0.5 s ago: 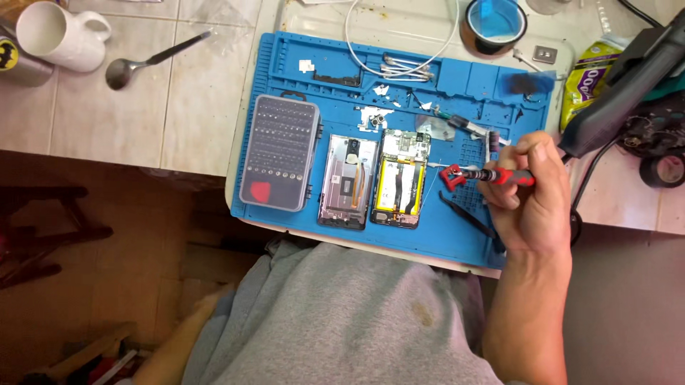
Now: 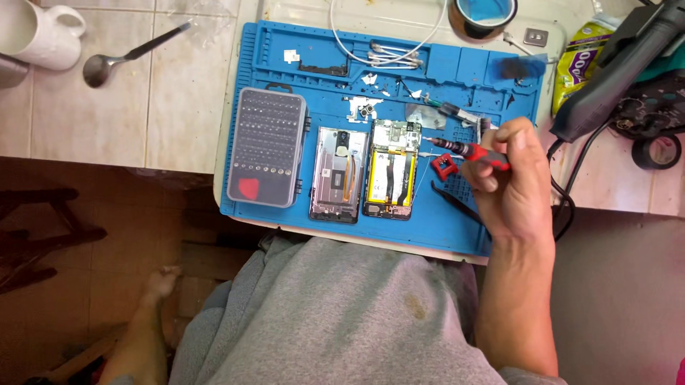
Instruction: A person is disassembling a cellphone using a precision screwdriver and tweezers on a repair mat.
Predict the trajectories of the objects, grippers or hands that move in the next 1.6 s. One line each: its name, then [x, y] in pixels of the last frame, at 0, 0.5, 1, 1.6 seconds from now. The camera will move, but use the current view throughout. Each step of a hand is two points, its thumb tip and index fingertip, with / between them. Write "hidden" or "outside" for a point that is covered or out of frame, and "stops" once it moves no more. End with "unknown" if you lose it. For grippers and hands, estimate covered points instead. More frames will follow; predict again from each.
red and black precision screwdriver: [479, 154] [466, 151] [468, 164] [475, 163]
left hand: [187, 263]/[186, 264] [186, 255]/[187, 253] [70, 135]/[58, 132] [174, 4]/[153, 7]
right hand: [518, 134]/[503, 138] [490, 155]/[513, 144] [496, 156]/[509, 144] [508, 148]/[517, 142]

